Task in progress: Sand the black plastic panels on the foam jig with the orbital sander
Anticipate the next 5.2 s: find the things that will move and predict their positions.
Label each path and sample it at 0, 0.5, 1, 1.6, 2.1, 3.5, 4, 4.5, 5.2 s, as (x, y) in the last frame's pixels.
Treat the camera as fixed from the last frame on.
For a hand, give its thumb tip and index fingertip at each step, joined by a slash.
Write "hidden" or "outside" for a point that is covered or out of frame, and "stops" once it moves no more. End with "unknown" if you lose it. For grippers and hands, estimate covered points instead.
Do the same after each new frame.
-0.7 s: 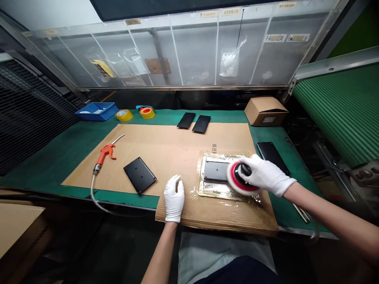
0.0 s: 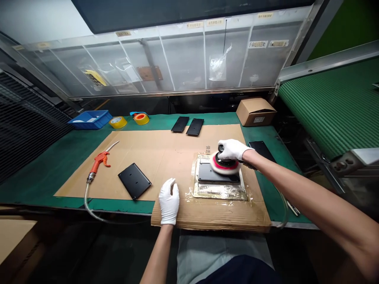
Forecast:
orbital sander with red and white pad: (224, 162) (204, 162) (233, 167) (235, 165) (228, 150) (232, 153) stops
black plastic panel: (217, 174) (217, 174) (217, 174) (217, 174) (217, 174) (180, 206) (167, 183) (149, 162) (154, 162)
black plastic panel: hidden hidden hidden hidden hidden hidden hidden (272, 121) (206, 229)
white utility knife: (293, 207) (293, 207) (293, 207) (293, 207) (293, 207) (293, 207) (293, 207) (293, 207) (283, 187)
left hand: (175, 185)/(175, 180) (174, 185)/(174, 180) (174, 184)/(175, 180) (174, 184)/(174, 180) (174, 185)/(174, 180) (156, 206)/(176, 193) (161, 185)/(162, 185) (173, 166)/(158, 160) (206, 252)/(227, 218)
right hand: (221, 156)/(219, 150) (201, 159)/(198, 150) (230, 161)/(229, 154) (231, 162)/(231, 154) (227, 146)/(230, 136) unknown

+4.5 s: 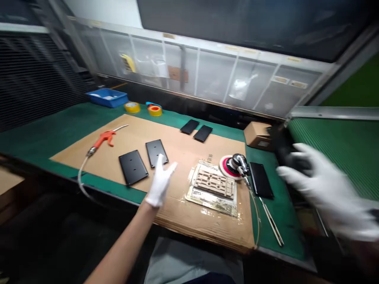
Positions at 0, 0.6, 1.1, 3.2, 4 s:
black plastic panel: (285, 148) (201, 230) (201, 246) (199, 248) (222, 183)
white utility knife: (273, 224) (274, 215) hidden (277, 213) (272, 226)
left hand: (181, 163)/(167, 153) (198, 251)/(222, 225) (198, 249)/(217, 242) (197, 248)/(203, 250) (227, 187)/(229, 174)
right hand: (279, 169)/(291, 150) (273, 219)/(276, 213) unknown

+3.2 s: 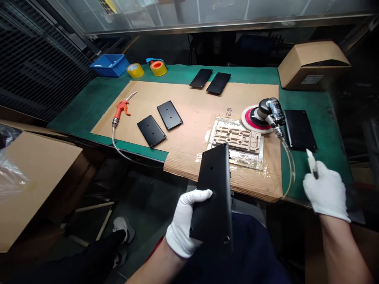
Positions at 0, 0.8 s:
black plastic panel: (213, 195) (240, 137)
white utility knife: (312, 164) (304, 177)
left hand: (211, 195)/(217, 197) (246, 141)/(249, 126)
right hand: (310, 172)/(307, 170) (252, 112)/(270, 94)

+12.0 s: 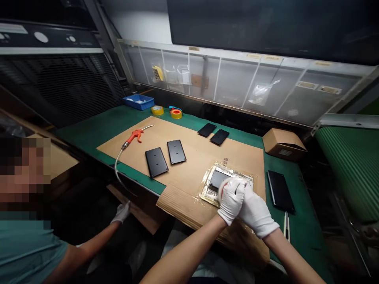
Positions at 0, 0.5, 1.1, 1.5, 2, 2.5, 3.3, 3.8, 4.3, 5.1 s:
orbital sander with red and white pad: (232, 194) (225, 195) (214, 191) (237, 199) (214, 187) (234, 194) (231, 194) (224, 190) (230, 184) (237, 191)
left hand: (241, 183)/(250, 185) (228, 180)/(235, 181) (215, 175)/(222, 175) (255, 190)/(261, 193) (216, 170)/(223, 170) (251, 182)/(258, 186) (243, 180)/(249, 183) (223, 168)/(230, 170) (234, 159)/(238, 163) (243, 169)/(247, 172)
right hand: (239, 197)/(238, 186) (228, 194)/(227, 184) (215, 188)/(213, 178) (251, 207)/(249, 193) (213, 183)/(212, 174) (248, 198)/(248, 187) (240, 197)/(240, 185) (220, 184)/(220, 172) (228, 172)/(230, 163) (239, 183)/(239, 174)

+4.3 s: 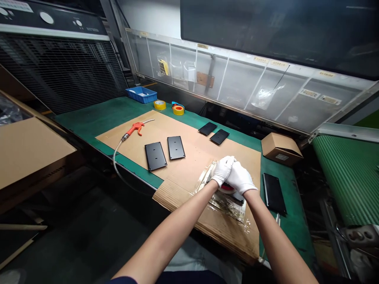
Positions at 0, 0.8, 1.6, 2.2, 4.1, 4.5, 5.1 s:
orbital sander with red and white pad: (227, 182) (233, 190) (234, 194) (239, 191) (223, 172) (225, 187) (236, 193)
left hand: (233, 158)/(236, 162) (241, 168)/(245, 172) (249, 186)/(254, 188) (255, 180)/(260, 185) unknown
right hand: (226, 170)/(228, 162) (236, 182)/(237, 173) (243, 198)/(242, 188) (249, 194)/(248, 185) (220, 161)/(222, 156) (229, 187)/(229, 175) (240, 186)/(241, 178)

